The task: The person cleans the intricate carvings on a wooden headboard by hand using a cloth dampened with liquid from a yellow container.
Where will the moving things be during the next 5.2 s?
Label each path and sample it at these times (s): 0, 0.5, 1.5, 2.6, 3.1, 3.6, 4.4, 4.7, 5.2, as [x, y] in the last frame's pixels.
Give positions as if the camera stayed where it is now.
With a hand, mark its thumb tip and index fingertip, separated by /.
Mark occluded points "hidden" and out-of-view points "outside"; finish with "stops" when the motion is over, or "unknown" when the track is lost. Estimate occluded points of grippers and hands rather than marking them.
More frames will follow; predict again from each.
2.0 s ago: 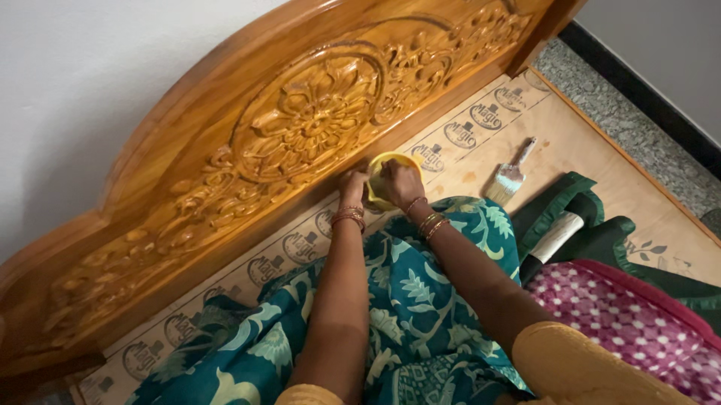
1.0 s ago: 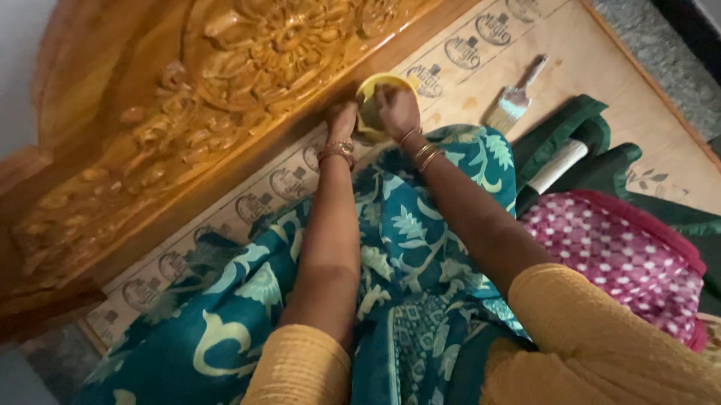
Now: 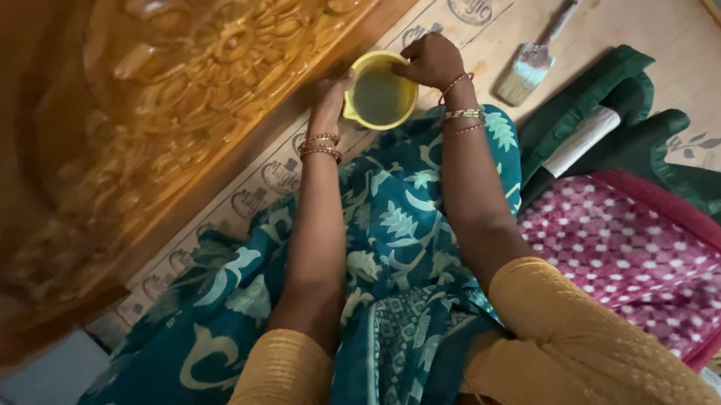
yellow plastic mug: [381, 91] [454, 34] [511, 7] outside stops
left hand: [352, 74]/[357, 81] [357, 69]/[364, 72] [364, 81]/[368, 85] outside outside [340, 11]/outside outside [319, 2]/outside [322, 18]/[323, 27]
right hand: [392, 69]/[403, 61] [473, 36]/[484, 52] [536, 16]/[528, 31] outside outside outside outside outside outside

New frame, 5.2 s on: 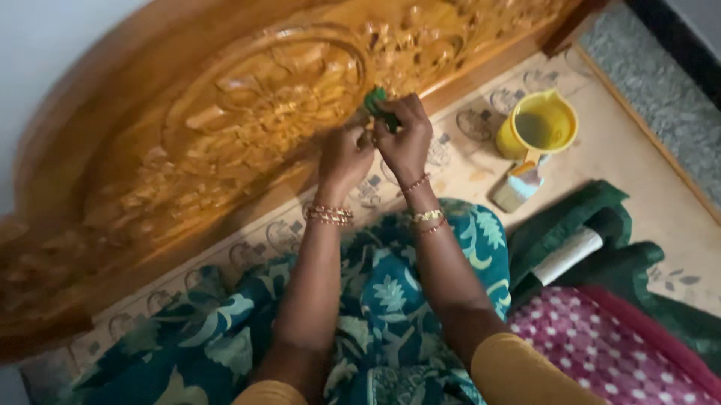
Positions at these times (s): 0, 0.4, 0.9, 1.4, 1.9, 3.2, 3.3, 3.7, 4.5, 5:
small green cloth: [381, 107] [380, 99] [394, 105] [350, 92] [357, 104] [346, 83] [341, 93] [330, 76] [321, 87] [331, 85]
left hand: [371, 136]/[369, 141] [372, 134]/[371, 142] [371, 133]/[370, 143] [350, 112]/[370, 103] [351, 98]/[359, 93] [339, 109]/[345, 93] [337, 112]/[345, 95] [326, 102]/[330, 80] [320, 104]/[320, 85] [322, 112]/[324, 97]
right hand: [382, 114]/[380, 100] [385, 116]/[378, 99] [390, 113]/[390, 91] [365, 123]/[356, 89] [370, 123]/[367, 104] [415, 90]/[434, 80] [414, 90]/[432, 79] [416, 89]/[431, 79] [421, 91]/[432, 81] [423, 93]/[432, 85]

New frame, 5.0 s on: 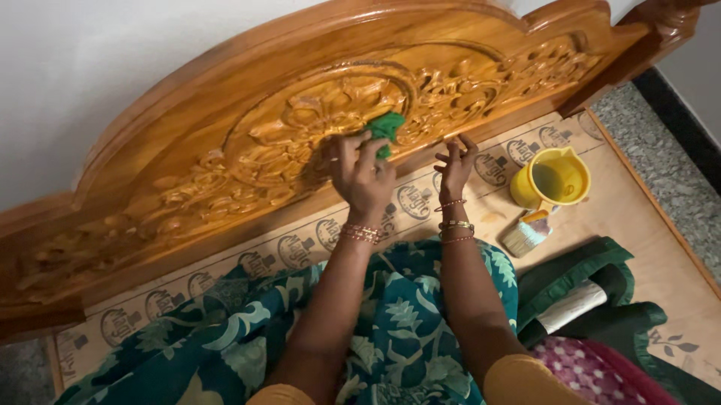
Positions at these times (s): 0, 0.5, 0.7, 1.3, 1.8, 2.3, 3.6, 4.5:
small green cloth: [385, 128] [383, 127] [391, 129] [398, 132] [419, 106] [400, 108] [434, 120] [415, 132]
left hand: [371, 151]/[378, 139] [370, 148]/[376, 132] [388, 149]/[385, 132] [382, 144]/[392, 134] [399, 122]/[409, 113] [381, 130]/[391, 119] [433, 141]/[423, 90] [402, 183]/[397, 144]
right hand: [454, 142]/[462, 135] [457, 140]/[460, 137] [456, 140]/[459, 138] [457, 140]/[457, 141] [455, 139]/[456, 142] [455, 141]/[452, 140] [452, 140]/[447, 140] [417, 140]/[426, 127]

